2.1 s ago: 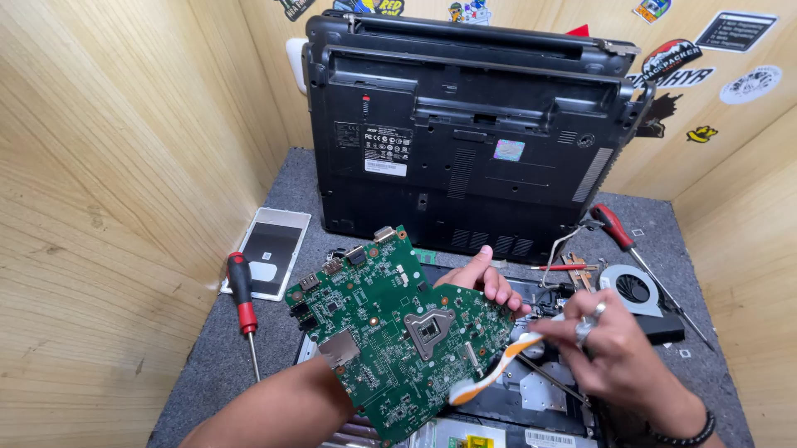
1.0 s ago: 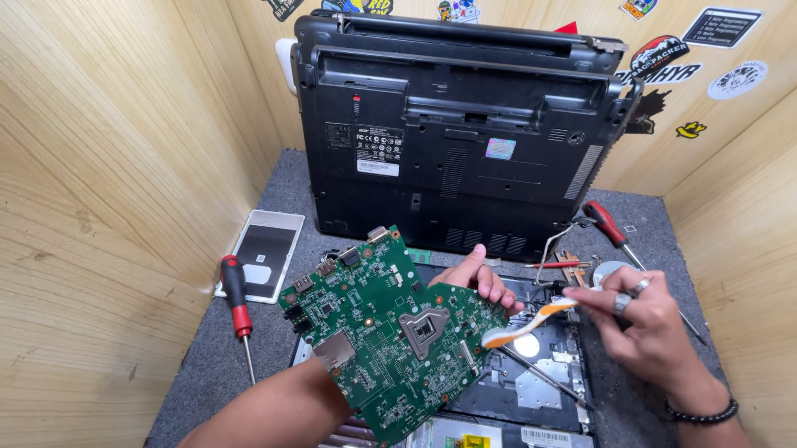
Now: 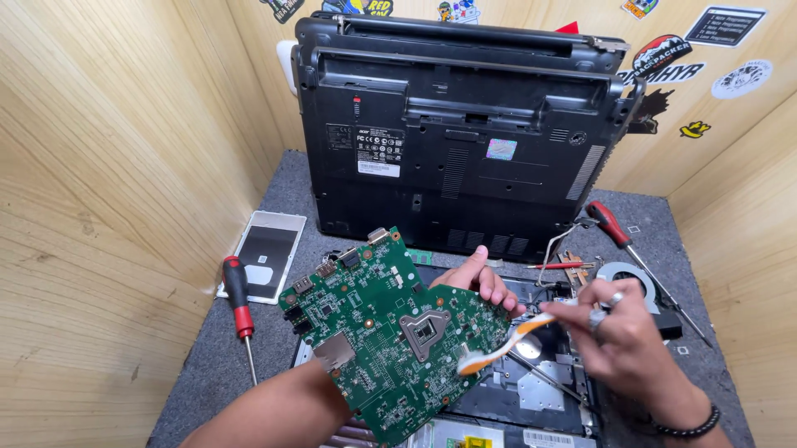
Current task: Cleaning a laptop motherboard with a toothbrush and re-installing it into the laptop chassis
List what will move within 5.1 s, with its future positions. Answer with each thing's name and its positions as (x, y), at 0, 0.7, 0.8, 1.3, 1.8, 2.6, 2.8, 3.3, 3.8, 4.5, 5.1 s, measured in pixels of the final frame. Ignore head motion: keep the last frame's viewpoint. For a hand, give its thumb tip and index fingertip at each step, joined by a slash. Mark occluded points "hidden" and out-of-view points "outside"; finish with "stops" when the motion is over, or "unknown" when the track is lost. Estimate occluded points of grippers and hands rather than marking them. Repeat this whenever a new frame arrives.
orange and white toothbrush: (519, 333) (555, 310) (563, 306) (547, 309) (530, 324) (557, 302) (498, 345) (509, 336) (519, 322) (536, 306) (525, 310)
right hand: (567, 318)/(546, 307) (588, 302)/(574, 288) (600, 300)/(583, 286) (582, 300)/(568, 289) (567, 313)/(551, 301) (596, 297)/(580, 281) (538, 328)/(521, 320) (549, 321)/(531, 309) (558, 314)/(541, 298) (574, 304)/(559, 285) (566, 302)/(550, 288)

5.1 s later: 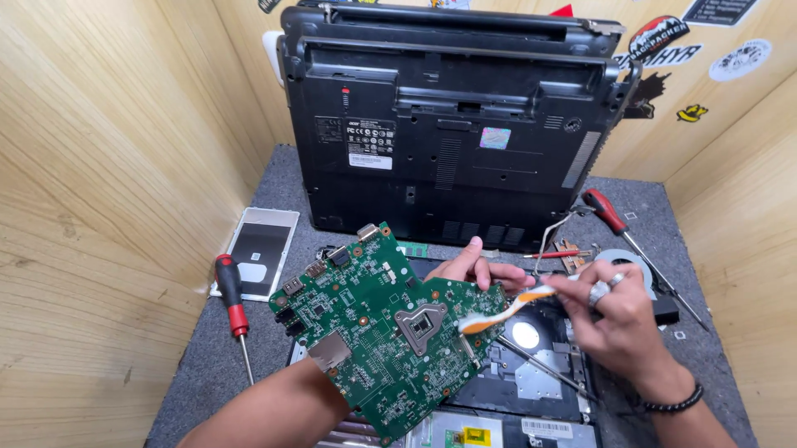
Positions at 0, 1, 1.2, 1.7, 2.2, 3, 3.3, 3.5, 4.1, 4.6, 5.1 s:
orange and white toothbrush: (522, 301) (554, 295) (509, 332) (501, 339) (519, 323) (496, 344) (547, 300) (491, 339) (535, 309) (534, 308) (518, 322)
right hand: (562, 292)/(547, 279) (594, 287)/(579, 275) (547, 317)/(531, 308) (540, 319)/(519, 315) (559, 311)/(542, 298) (536, 326)/(512, 317) (584, 298)/(564, 285) (532, 322)/(507, 313) (565, 302)/(560, 291) (557, 304)/(555, 292) (542, 317)/(539, 303)

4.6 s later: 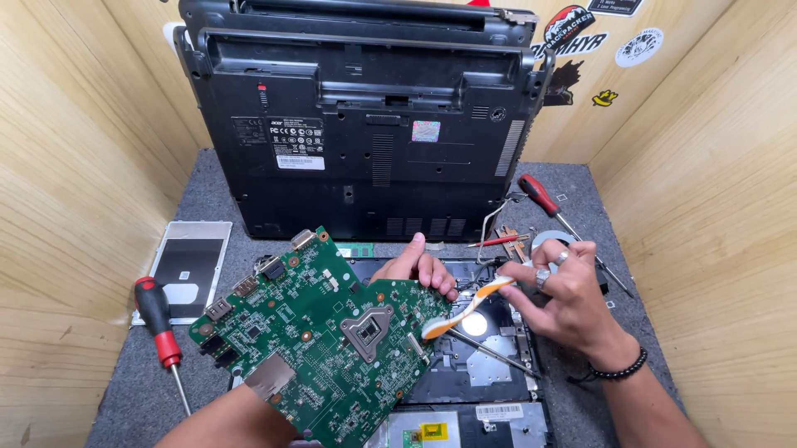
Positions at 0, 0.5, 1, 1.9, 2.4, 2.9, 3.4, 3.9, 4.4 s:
orange and white toothbrush: (482, 294) (468, 309) (451, 328) (440, 334) (451, 319) (476, 289) (476, 283) (461, 297) (441, 321)
right hand: (503, 287)/(500, 275) (490, 301)/(486, 288) (470, 318)/(466, 305) (460, 322)/(458, 307) (470, 307)/(472, 296) (499, 286)/(499, 273) (500, 282)/(500, 270) (487, 294)/(485, 282) (467, 314)/(464, 299)

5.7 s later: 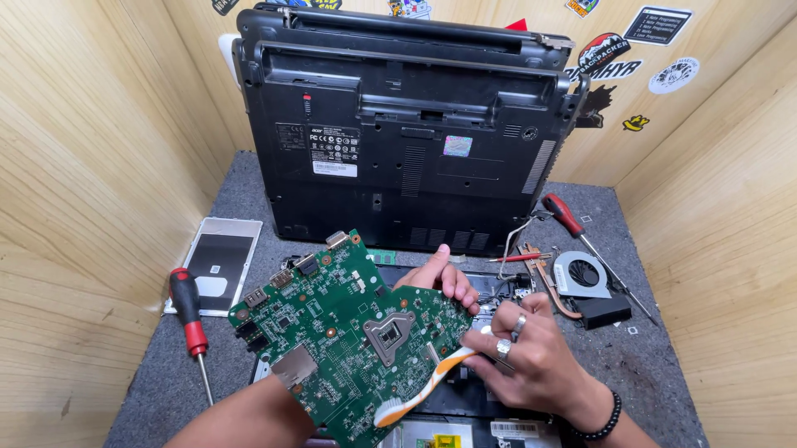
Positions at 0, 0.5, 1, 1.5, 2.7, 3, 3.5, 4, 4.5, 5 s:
orange and white toothbrush: (442, 368) (458, 343) (470, 342) (441, 365) (423, 374) (433, 355) (428, 358) (424, 403) (462, 363) (425, 380)
right hand: (467, 358)/(464, 346) (479, 338)/(480, 326) (496, 338)/(495, 327) (467, 360)/(466, 348) (454, 377)/(450, 356) (463, 368)/(457, 346) (463, 361)/(451, 346) (464, 369)/(441, 365) (499, 330)/(479, 329) (478, 358)/(452, 346)

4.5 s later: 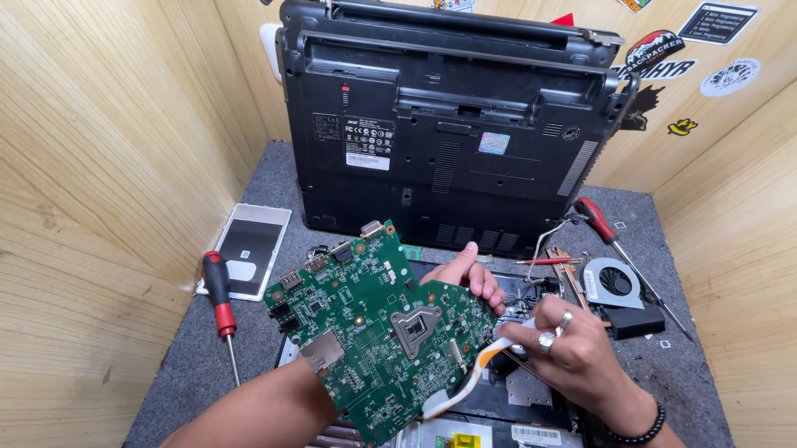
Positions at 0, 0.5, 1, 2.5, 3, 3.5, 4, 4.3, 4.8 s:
green laptop motherboard: (379, 331) (379, 333) (379, 333) (398, 344) (450, 304) (519, 240) (483, 344) (476, 328) (468, 327)
orange and white toothbrush: (482, 362) (444, 377) (439, 370) (460, 340) (538, 403) (678, 291) (619, 285) (599, 294) (612, 334)
left hand: (474, 243)/(475, 289) (476, 244)/(475, 291) (477, 244)/(478, 291) (459, 238)/(468, 284) (426, 240)/(434, 257) (421, 223)/(461, 267) (398, 319)/(390, 319) (393, 296)/(369, 302) (387, 267)/(412, 283)
right hand: (521, 332)/(501, 330) (499, 358)/(473, 344) (498, 358)/(472, 341) (478, 358)/(470, 336) (503, 385)/(507, 342) (582, 289)/(599, 319) (546, 298)/(541, 297) (568, 299)/(562, 286) (589, 325)/(588, 262)

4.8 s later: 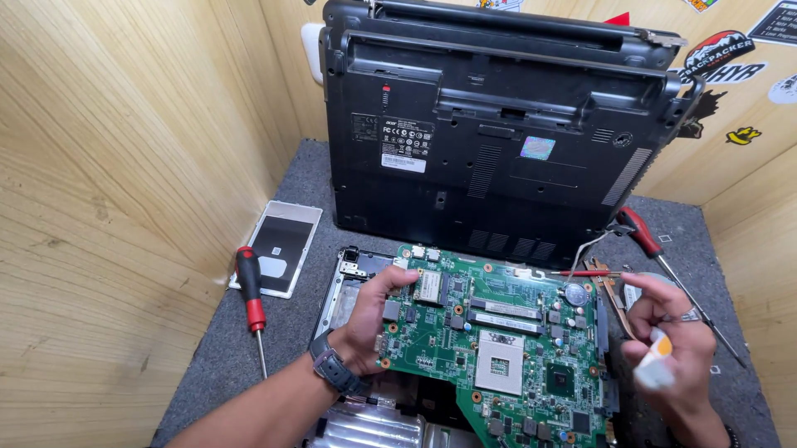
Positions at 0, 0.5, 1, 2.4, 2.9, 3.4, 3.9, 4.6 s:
green laptop motherboard: (496, 339) (506, 329) (491, 343) (491, 356) (497, 350) (483, 346) (479, 348) (485, 352)
orange and white toothbrush: (656, 357) (563, 382) (508, 366) (674, 245) stops
small red precision screwdriver: (588, 274) (588, 274) (588, 274) (588, 274) (654, 250) (489, 297) (470, 299) (462, 307)
left hand: (414, 273)/(439, 290) (439, 311)/(419, 320) (438, 329)/(430, 323) (431, 301)/(425, 315) (434, 282)/(449, 311) (435, 278)/(450, 307) (437, 280)/(456, 311) (436, 285)/(451, 305)
right hand: (629, 345)/(628, 276) (540, 351)/(566, 306) (486, 349)/(509, 278) (644, 270)/(642, 256) (662, 263)/(660, 255) (479, 308)/(506, 289) (466, 311)/(492, 291) (452, 314)/(457, 304)

